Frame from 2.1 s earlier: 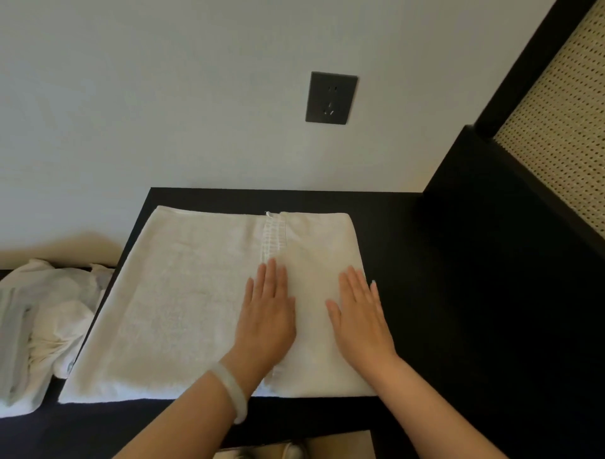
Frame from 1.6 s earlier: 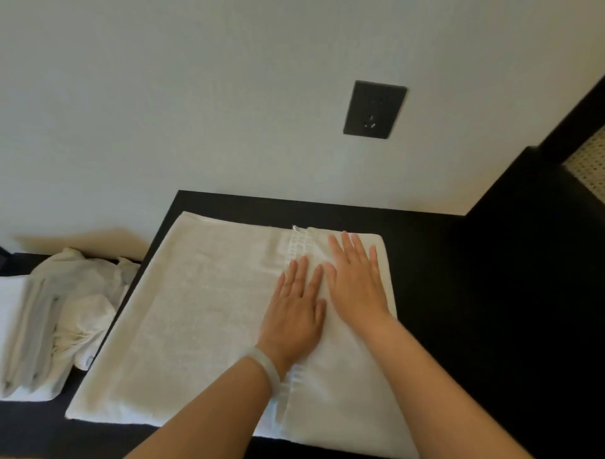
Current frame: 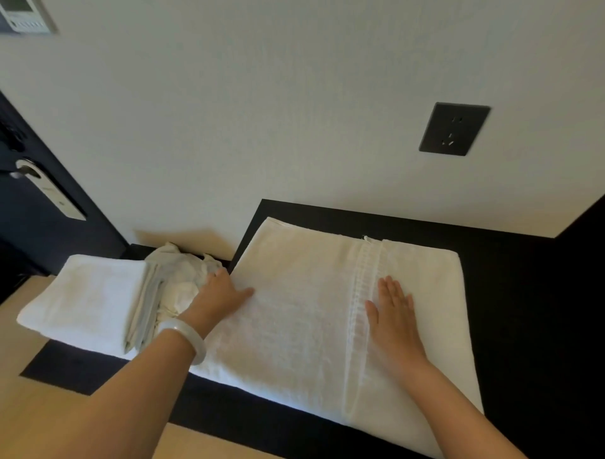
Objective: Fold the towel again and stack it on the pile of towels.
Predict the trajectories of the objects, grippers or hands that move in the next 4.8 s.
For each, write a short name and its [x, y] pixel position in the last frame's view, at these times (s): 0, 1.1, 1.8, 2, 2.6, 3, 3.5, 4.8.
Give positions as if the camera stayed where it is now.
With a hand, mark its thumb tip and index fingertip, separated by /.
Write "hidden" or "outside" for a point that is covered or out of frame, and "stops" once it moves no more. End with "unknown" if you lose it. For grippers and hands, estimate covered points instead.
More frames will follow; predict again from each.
white folded towel: [340, 322] [400, 344] [362, 343] [363, 343] [365, 342] [362, 342] [386, 358] [367, 333]
left hand: [252, 288]/[222, 269] [411, 332]/[419, 293] [303, 272]/[302, 265] [299, 281]/[296, 270] [295, 285]/[298, 273] [297, 277]/[290, 271] [284, 269]/[269, 261] [339, 280]/[333, 261]
right hand: [370, 300]/[385, 276] [431, 314]/[439, 308] [444, 304]/[444, 295] [446, 302]/[449, 294] [447, 303]/[442, 293] [452, 300]/[447, 292] [548, 354]/[570, 359] [446, 278]/[463, 285]

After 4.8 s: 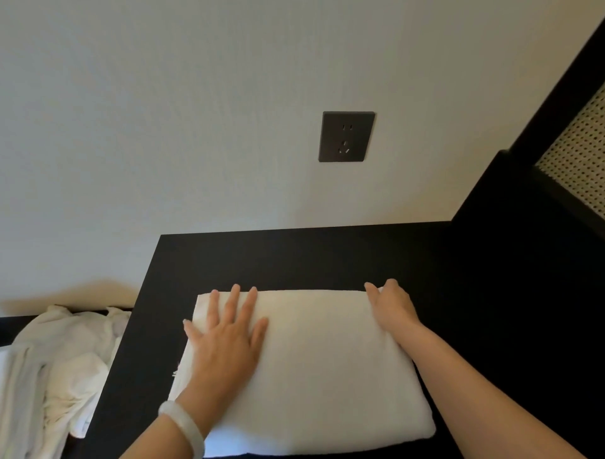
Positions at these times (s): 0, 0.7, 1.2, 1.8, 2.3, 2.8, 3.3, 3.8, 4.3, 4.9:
white folded towel: [302, 369] [292, 324] [295, 323] [299, 325] [296, 324] [296, 324] [296, 324] [298, 331] [296, 330] [300, 325]
left hand: [261, 321]/[253, 296] [339, 314]/[336, 292] [384, 328]/[388, 293] [384, 329]/[384, 296] [361, 318]/[363, 286] [330, 304]/[328, 273] [236, 288]/[225, 263] [199, 360]/[191, 363] [194, 378]/[196, 390] [208, 354]/[188, 351]
right hand: [369, 284]/[386, 285] [359, 282]/[372, 257] [406, 342]/[404, 347] [402, 335]/[414, 348] [384, 318]/[383, 288] [333, 288]/[337, 260] [320, 264]/[331, 240] [218, 311]/[222, 278] stops

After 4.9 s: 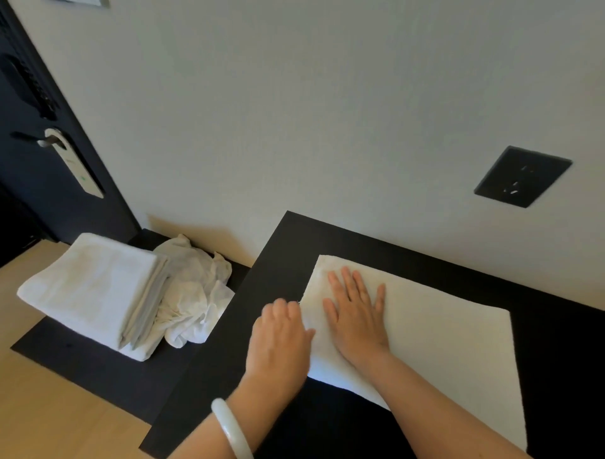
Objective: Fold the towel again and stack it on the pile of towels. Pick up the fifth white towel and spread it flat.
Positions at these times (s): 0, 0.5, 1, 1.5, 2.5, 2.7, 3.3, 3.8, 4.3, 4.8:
white folded towel: [411, 345] [399, 344] [399, 344] [399, 344] [399, 344] [399, 344] [367, 363] [88, 385] [29, 329] [62, 251]
left hand: [312, 330]/[296, 319] [334, 332]/[332, 294] [384, 362]/[382, 326] [397, 328]/[392, 303] [313, 270]/[300, 255] [316, 284]/[296, 282] [284, 315]/[278, 317] [7, 342]/[25, 347] outside [16, 222]/[22, 224]
right hand: [332, 296]/[335, 269] [450, 370]/[463, 337] [413, 367]/[423, 335] [428, 319]/[432, 289] [521, 334]/[536, 331] [502, 355]/[507, 364] [450, 339]/[457, 339] [195, 328]/[203, 327] [114, 303]/[125, 300] [118, 257]/[130, 258]

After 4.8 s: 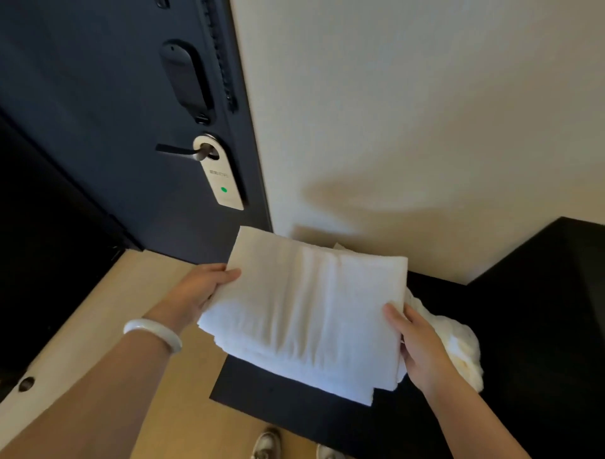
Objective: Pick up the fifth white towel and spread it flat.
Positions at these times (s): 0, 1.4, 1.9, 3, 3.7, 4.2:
white hand towel: [458, 350] [458, 350] [452, 342] [460, 306] [519, 307] outside
left hand: [242, 272]/[244, 273] [329, 342]/[334, 302] [416, 367]/[433, 316] [439, 295]/[447, 271] [523, 292]/[516, 248] outside
right hand: [383, 307]/[382, 303] [401, 353]/[416, 347] [433, 361]/[467, 337] [477, 311]/[487, 301] [581, 254]/[561, 260] outside

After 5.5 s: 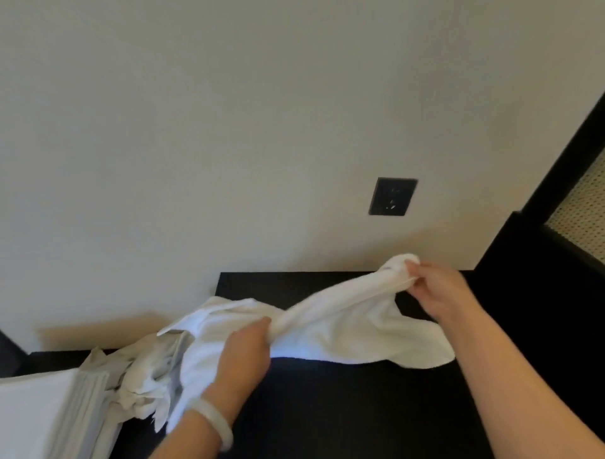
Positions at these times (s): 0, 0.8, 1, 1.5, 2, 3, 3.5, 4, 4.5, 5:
white hand towel: [302, 331] [316, 354] [316, 354] [331, 350] [348, 330] [377, 325] [383, 329] [405, 282] [405, 228] [431, 219]
left hand: [274, 331]/[275, 324] [311, 367]/[310, 369] [285, 364]/[281, 360] [286, 313]/[285, 309] [373, 333]/[370, 313] [374, 269]/[383, 277] [386, 296]/[394, 271] [347, 243]/[356, 239] [272, 168]/[283, 165] [299, 74]/[291, 80]
right hand: [404, 268]/[401, 263] [413, 348]/[403, 319] [434, 347]/[428, 310] [453, 304]/[447, 302] [362, 318]/[363, 314] [376, 273]/[376, 281] [395, 271]/[394, 293] [423, 184]/[421, 165] [498, 149]/[506, 140] [564, 127]/[567, 137]

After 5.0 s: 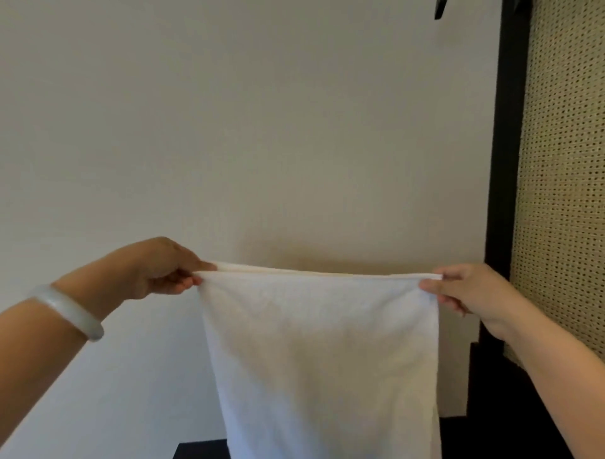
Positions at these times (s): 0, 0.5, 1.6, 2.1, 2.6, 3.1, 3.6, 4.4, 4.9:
white hand towel: [326, 379] [311, 340] outside outside outside outside outside outside outside
left hand: [211, 274]/[205, 279] [192, 246]/[195, 241] outside outside outside outside outside outside outside
right hand: [422, 286]/[427, 293] [412, 264]/[414, 257] outside outside outside outside outside outside outside

